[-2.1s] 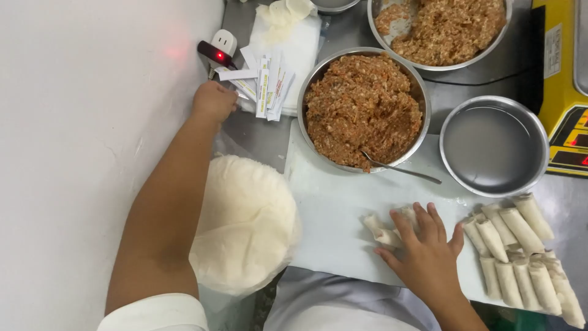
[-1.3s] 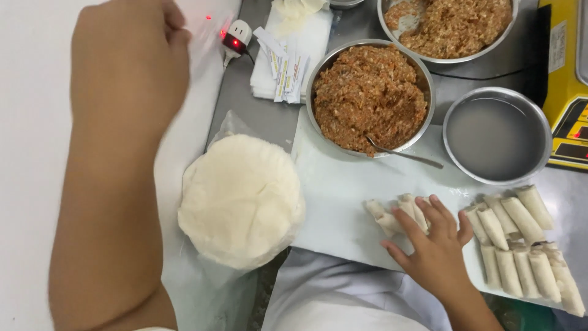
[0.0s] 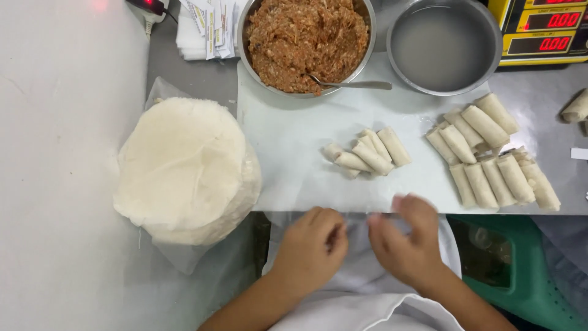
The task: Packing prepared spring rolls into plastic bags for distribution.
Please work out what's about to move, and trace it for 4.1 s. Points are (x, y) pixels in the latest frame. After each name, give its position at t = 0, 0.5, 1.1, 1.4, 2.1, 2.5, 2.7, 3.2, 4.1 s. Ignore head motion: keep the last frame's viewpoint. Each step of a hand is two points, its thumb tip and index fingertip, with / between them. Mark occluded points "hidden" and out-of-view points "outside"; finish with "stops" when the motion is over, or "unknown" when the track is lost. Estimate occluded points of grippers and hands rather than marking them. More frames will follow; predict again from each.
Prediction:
clear plastic bag: (354, 221) (320, 199) (337, 234) (356, 226) (303, 170) (300, 164) (301, 158) stops
spring roll: (372, 158) (372, 158) (372, 158) (372, 158) (372, 158) (380, 155) (383, 167) (305, 203) (338, 211)
left hand: (338, 231)/(337, 233) (362, 232)/(358, 241) (402, 274)/(396, 292) (344, 259)/(352, 231) (266, 160)/(299, 129) (278, 166)/(299, 159) (282, 179)/(311, 153) (305, 196)/(307, 194) (335, 206)/(336, 201)
right hand: (373, 219)/(382, 222) (370, 227)/(348, 204) (330, 220)/(302, 217) (327, 250)/(317, 194) (371, 176)/(378, 147) (383, 170)/(388, 153) (381, 180)/(382, 160) (398, 159)/(406, 136) (397, 151)/(404, 135)

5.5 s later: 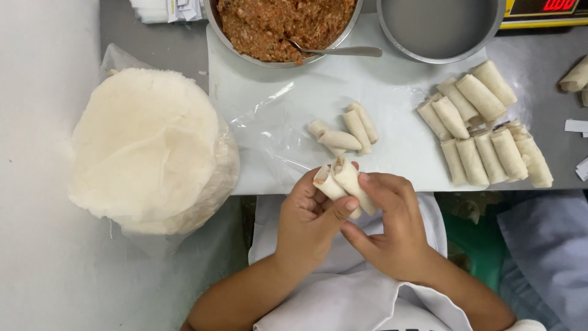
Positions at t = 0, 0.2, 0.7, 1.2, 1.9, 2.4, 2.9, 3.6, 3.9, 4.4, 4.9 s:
spring roll: (335, 191) (338, 205) (328, 206) (336, 190) (344, 202) (332, 213) (303, 214) (314, 203) (320, 206) (321, 212) (307, 210)
spring roll: (355, 186) (353, 192) (350, 203) (369, 186) (363, 191) (345, 202) (315, 201) (327, 191) (332, 195) (336, 201) (320, 200)
spring roll: (356, 131) (356, 131) (356, 131) (356, 131) (356, 131) (356, 131) (356, 131) (371, 152) (351, 180) (353, 189) (336, 187)
left hand: (354, 200)/(348, 171) (345, 207)/(342, 159) (328, 207)/(314, 182) (317, 186)/(327, 162) (338, 204)/(343, 166) (333, 217)/(339, 165) (315, 198)/(320, 174) (332, 185)/(333, 162) (342, 190)/(340, 162) (338, 194)/(342, 164) (317, 188)/(324, 163)
right hand: (342, 221)/(365, 178) (350, 222)/(362, 183) (360, 227)/(362, 202) (381, 208)/(387, 184) (374, 213)/(375, 188) (340, 233)/(357, 200) (367, 134)/(373, 113) (378, 167)/(376, 139) (361, 197)/(356, 161) (356, 218)/(353, 170) (385, 144)/(384, 124)

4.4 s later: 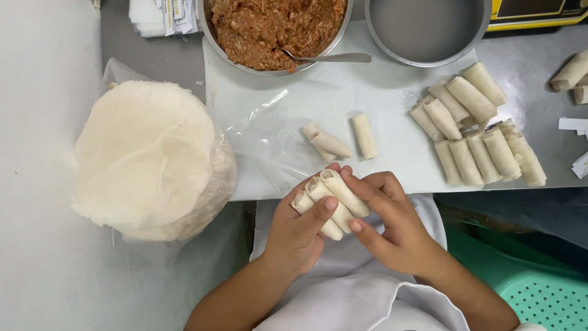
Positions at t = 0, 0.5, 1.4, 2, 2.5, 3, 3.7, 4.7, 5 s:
clear plastic bag: (273, 143) (273, 143) (273, 143) (273, 143) (273, 143) (273, 143) (273, 143) (281, 148) (277, 169)
spring roll: (317, 216) (303, 215) (308, 219) (311, 220) (311, 222) (317, 218) (369, 261) (324, 200) (303, 196)
spring roll: (331, 205) (316, 204) (321, 208) (326, 210) (325, 211) (330, 207) (366, 245) (332, 189) (314, 189)
spring roll: (345, 193) (330, 191) (336, 196) (341, 199) (340, 200) (343, 196) (363, 231) (342, 180) (324, 182)
spring roll: (364, 137) (364, 137) (350, 183) (354, 188) (352, 188) (352, 186) (362, 218) (350, 174) (332, 174)
left hand: (332, 198)/(336, 168) (312, 193)/(320, 168) (323, 199)/(330, 173) (328, 201)/(338, 180) (326, 202)/(337, 183) (332, 201)/(334, 160) (326, 229)/(319, 209) (321, 211)/(328, 219) (333, 206)/(339, 214)
right hand: (352, 221)/(347, 174) (380, 148)/(379, 128) (361, 189)/(349, 159) (365, 195)/(358, 171) (375, 229)/(357, 180) (337, 258)/(363, 173) (396, 271)/(362, 208) (337, 217)/(351, 158) (326, 219)/(333, 161)

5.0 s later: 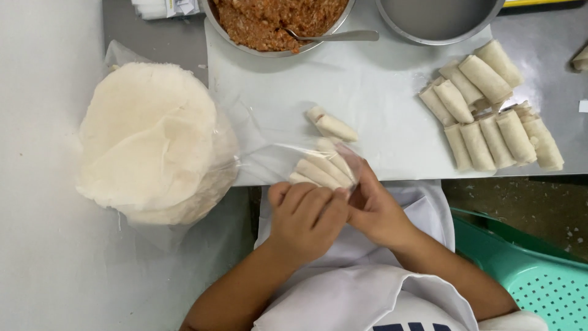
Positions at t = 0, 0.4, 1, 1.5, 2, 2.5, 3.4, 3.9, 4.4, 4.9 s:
clear plastic bag: (280, 152) (290, 130) (312, 119) (352, 111) (404, 115) (370, 125) (435, 148) (356, 161) (331, 161) (317, 152)
spring roll: (308, 182) (309, 172) (300, 155) (334, 143) (362, 110) (341, 117) (393, 140) (317, 167) (308, 160) (299, 153)
spring roll: (319, 176) (319, 162) (316, 147) (345, 133) (377, 103) (354, 108) (406, 132) (324, 155) (315, 149) (307, 143)
spring roll: (329, 168) (326, 153) (328, 142) (357, 126) (391, 100) (367, 102) (417, 126) (331, 146) (322, 141) (314, 135)
spring roll: (337, 159) (332, 146) (340, 138) (369, 120) (405, 98) (381, 98) (428, 120) (336, 137) (329, 133) (322, 129)
left hand: (338, 191)/(344, 200) (358, 193)/(361, 197) (354, 172)/(362, 175) (354, 182)/(364, 195) (399, 209)/(398, 225) (397, 218)/(388, 244) (352, 115)/(373, 97) (323, 98)/(323, 100) (335, 149)/(327, 133) (376, 205)/(382, 214)
right hand: (331, 206)/(338, 147) (348, 190)/(339, 141) (341, 177)/(349, 125) (350, 166)/(376, 109) (374, 134)/(418, 88) (351, 147)/(387, 84) (411, 160)/(439, 110) (336, 183)/(339, 129) (314, 172)/(318, 130) (307, 166)/(319, 117)

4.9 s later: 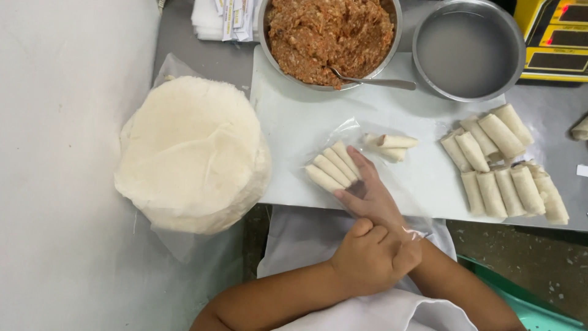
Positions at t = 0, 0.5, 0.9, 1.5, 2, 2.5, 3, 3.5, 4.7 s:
clear plastic bag: (360, 182) (355, 183) (345, 187) (346, 192) (344, 191) (342, 192) (344, 189) (343, 192) (345, 183)
spring roll: (324, 179) (312, 182) (305, 185) (304, 200) stops
spring roll: (333, 171) (320, 174) (314, 176) (309, 189) stops
spring roll: (340, 165) (328, 168) (323, 170) (313, 180) (317, 178) stops
spring roll: (348, 160) (335, 163) (329, 164) (315, 170) (323, 170) stops
spring roll: (398, 142) (398, 142) (398, 142) (398, 142) (398, 142) (398, 142) (398, 142) (393, 148) (406, 210)
spring roll: (385, 149) (385, 149) (385, 149) (385, 149) (385, 149) (385, 149) (385, 149) (383, 156) (385, 218)
left hand: (399, 238)/(405, 247) (396, 240)/(396, 253) (394, 243)/(398, 259) (389, 245)/(395, 253) (397, 245)/(399, 248) (385, 246)/(392, 259) (385, 248)/(383, 256) (379, 244)/(384, 240) (390, 226)/(384, 206)
right hand: (335, 193)/(348, 149) (323, 193)/(335, 149) (319, 197)/(330, 153) (322, 209)/(314, 160) (360, 216)/(356, 219) (340, 206)/(332, 214) (403, 251)/(385, 241) (383, 166)/(390, 144) (400, 233)/(413, 195)

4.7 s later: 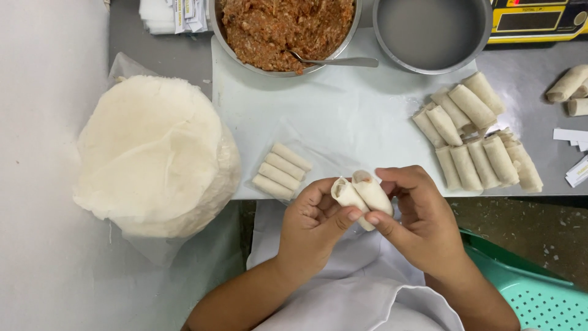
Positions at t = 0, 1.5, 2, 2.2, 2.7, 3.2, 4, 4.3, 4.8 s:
spring roll: (372, 193) (366, 202) (376, 205) (364, 200) (367, 208) (368, 208) (361, 204) (370, 210) (394, 148)
spring roll: (352, 203) (356, 217) (351, 216) (349, 219) (351, 225) (349, 226) (353, 221) (366, 231) (395, 165)
left hand: (356, 211)/(351, 191) (347, 216)/(353, 176) (350, 223)/(348, 172) (350, 223)/(350, 177) (352, 229)/(352, 180) (347, 223)/(348, 177) (348, 221)/(343, 174) (352, 252)/(340, 179) (328, 206)/(311, 160)
right hand: (370, 216)/(380, 176) (378, 247)/(371, 194) (402, 211)/(394, 191) (383, 219)/(372, 191) (385, 226)/(377, 199) (381, 238)/(372, 195) (353, 259)/(368, 192) (376, 248)/(367, 194) (407, 179)/(388, 134)

